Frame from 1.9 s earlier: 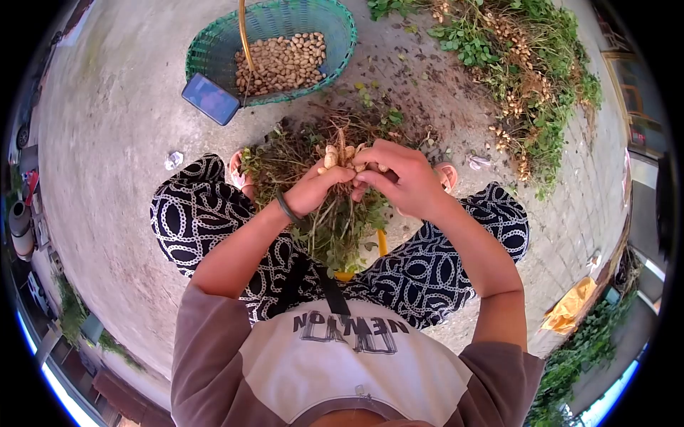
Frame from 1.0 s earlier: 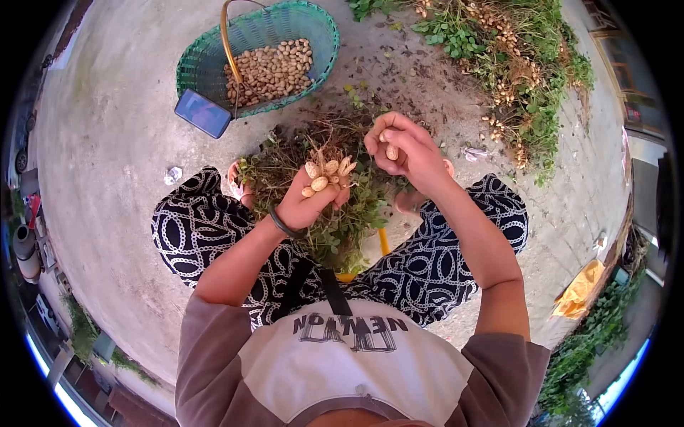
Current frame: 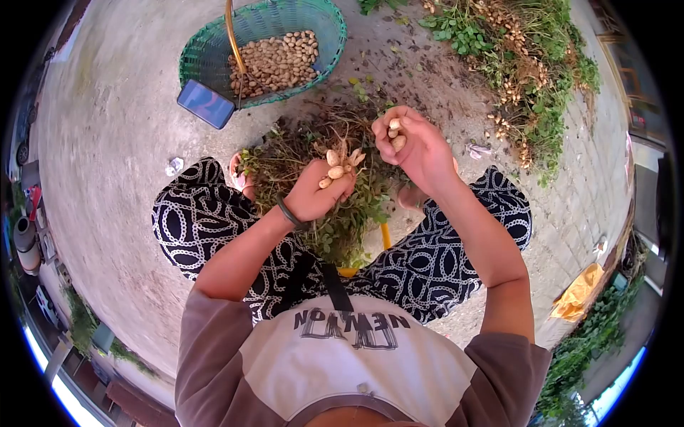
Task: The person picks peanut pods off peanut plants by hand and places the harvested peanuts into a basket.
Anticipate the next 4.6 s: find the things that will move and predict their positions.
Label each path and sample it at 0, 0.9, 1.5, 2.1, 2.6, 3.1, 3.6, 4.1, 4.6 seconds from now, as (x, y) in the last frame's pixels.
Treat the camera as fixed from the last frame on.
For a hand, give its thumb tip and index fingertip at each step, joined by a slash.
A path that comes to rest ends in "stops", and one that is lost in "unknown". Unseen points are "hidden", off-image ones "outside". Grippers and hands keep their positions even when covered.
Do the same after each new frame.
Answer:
leafy peanut plant with pods: (340, 205) (340, 210) (339, 207) (336, 203) (319, 213) (316, 220) (330, 217) (343, 223) (326, 231)
left hand: (351, 181)/(341, 192) (353, 170)/(351, 182) (345, 174)/(332, 162) (352, 168)/(347, 172) (336, 185)/(347, 186) (328, 185)/(334, 186) (336, 181)/(346, 181) (342, 208)/(338, 212) (353, 228)/(355, 194)
right hand: (408, 110)/(393, 127) (342, 167)/(341, 156) (340, 183)/(347, 172) (369, 139)/(365, 140) (321, 19)/(324, 15) (328, 177)/(330, 174) (350, 175)/(350, 172) (394, 121)/(385, 121) (391, 158)/(396, 149)

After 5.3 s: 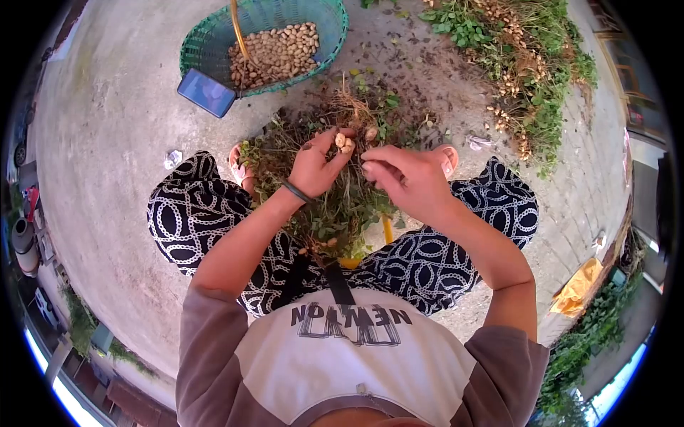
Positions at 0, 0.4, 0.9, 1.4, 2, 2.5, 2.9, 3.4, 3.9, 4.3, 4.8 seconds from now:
peanut plant with reddish roots and few pods: (351, 165) (352, 185) (351, 197) (351, 187) (346, 177) (346, 180) (346, 178) (348, 179) (340, 177) (342, 179) (340, 171)
left hand: (351, 152)/(348, 133) (355, 166)/(354, 157) (363, 172)/(355, 172) (357, 164)/(350, 165) (353, 156)/(351, 141) (352, 164)/(350, 143) (339, 162)/(345, 138) (348, 162)/(349, 144) (339, 150)/(341, 139) (339, 160)/(342, 146) (337, 147)/(342, 147)
right hand: (370, 176)/(368, 159) (371, 164)/(358, 151) (367, 154)/(363, 147) (405, 123)/(391, 120) (375, 160)/(379, 145) (381, 177)/(376, 171) (386, 152)/(381, 142) (375, 158)/(376, 153) (377, 157)/(379, 146) (387, 143)/(380, 148) (399, 115)/(391, 118)

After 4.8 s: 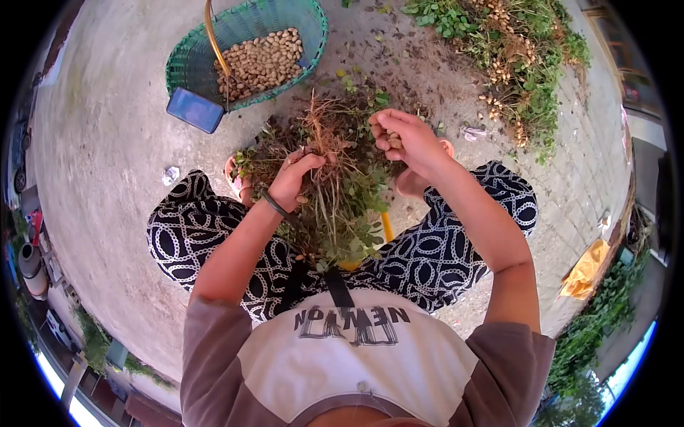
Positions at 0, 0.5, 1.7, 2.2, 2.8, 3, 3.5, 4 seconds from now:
peanut plant with reddish roots and few pods: (330, 177) (331, 155) (331, 155) (331, 155) (331, 155) (331, 155) hidden hidden
peanut plant with a dense pod cluster: hidden hidden (462, 48) (403, 117) (392, 126) (393, 122) (362, 131) (319, 157)
dark-stemmed peanut plant with pods: hidden hidden hidden (402, 76) (415, 81) stops
left hand: (322, 157)/(328, 156) (324, 187)/(302, 162) (350, 188)/(348, 159) (340, 209)/(338, 182) (325, 215)/(318, 193) (326, 212)/(318, 190) (351, 150)/(340, 131) (329, 150)/(328, 137)
right hand: (382, 118)/(374, 122) (322, 25)/(323, 11) (463, 53)/(468, 59) (442, 87)/(438, 99) (403, 139)/(411, 119) (405, 129)/(411, 124) (378, 146)/(389, 140) (360, 152)/(362, 135)

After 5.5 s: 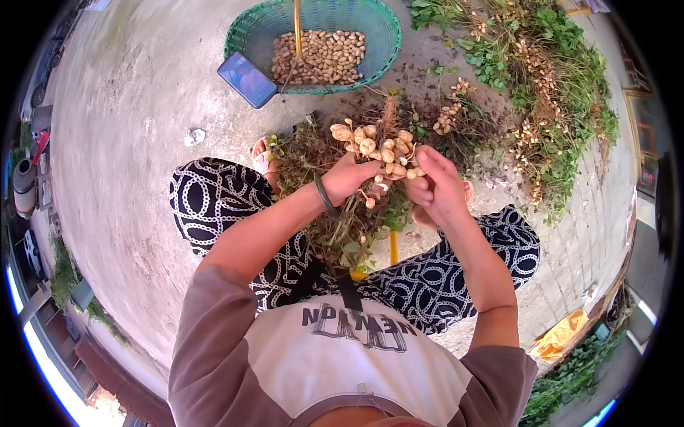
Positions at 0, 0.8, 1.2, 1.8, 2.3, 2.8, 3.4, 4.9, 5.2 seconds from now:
peanut plant with a dense pod cluster: (369, 171) (368, 173) (366, 172) (369, 171) (373, 191) (420, 208) (420, 208) (401, 173) (386, 176)
left hand: (387, 161)/(395, 162) (379, 154)/(390, 162) (385, 155)/(390, 163) (372, 157)/(377, 160) (363, 197)/(347, 165) (486, 171)/(512, 162) (418, 229)/(412, 226) (390, 179)/(381, 158) (392, 158)/(389, 138)
right hand: (424, 152)/(413, 158) (392, 181)/(402, 172) (418, 158)/(414, 166) (476, 133)/(464, 144) (440, 166)/(437, 163) (428, 167)/(431, 162) (414, 157)/(414, 159) (418, 183)/(425, 162) (387, 201)/(395, 173)

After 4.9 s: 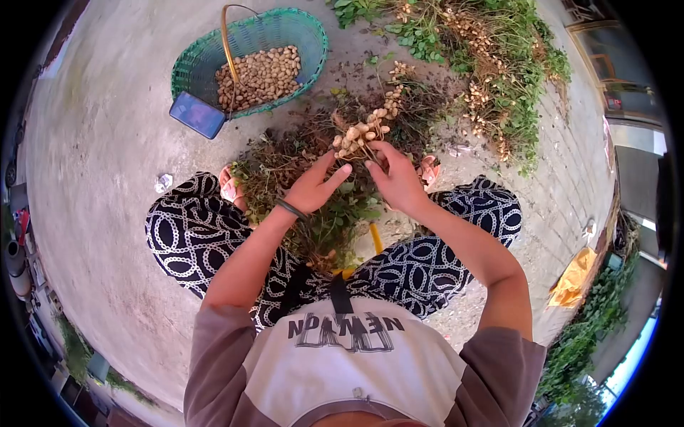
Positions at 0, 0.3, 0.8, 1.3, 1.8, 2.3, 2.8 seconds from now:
peanut plant with a dense pod cluster: (353, 160) (335, 165) (325, 169) (318, 170) (315, 173) (321, 171) (313, 172)
left hand: (343, 169)/(332, 154) (336, 147)/(331, 130) (339, 153)/(341, 145) (328, 148)/(329, 137) (326, 150)/(323, 138) (324, 148)/(330, 163) (325, 158)/(325, 146)
right hand: (371, 165)/(372, 144) (342, 188)/(341, 159) (335, 210)/(327, 191) (348, 176)/(356, 163) (347, 229)/(344, 211) (348, 170)/(358, 153) (375, 184)/(370, 201)

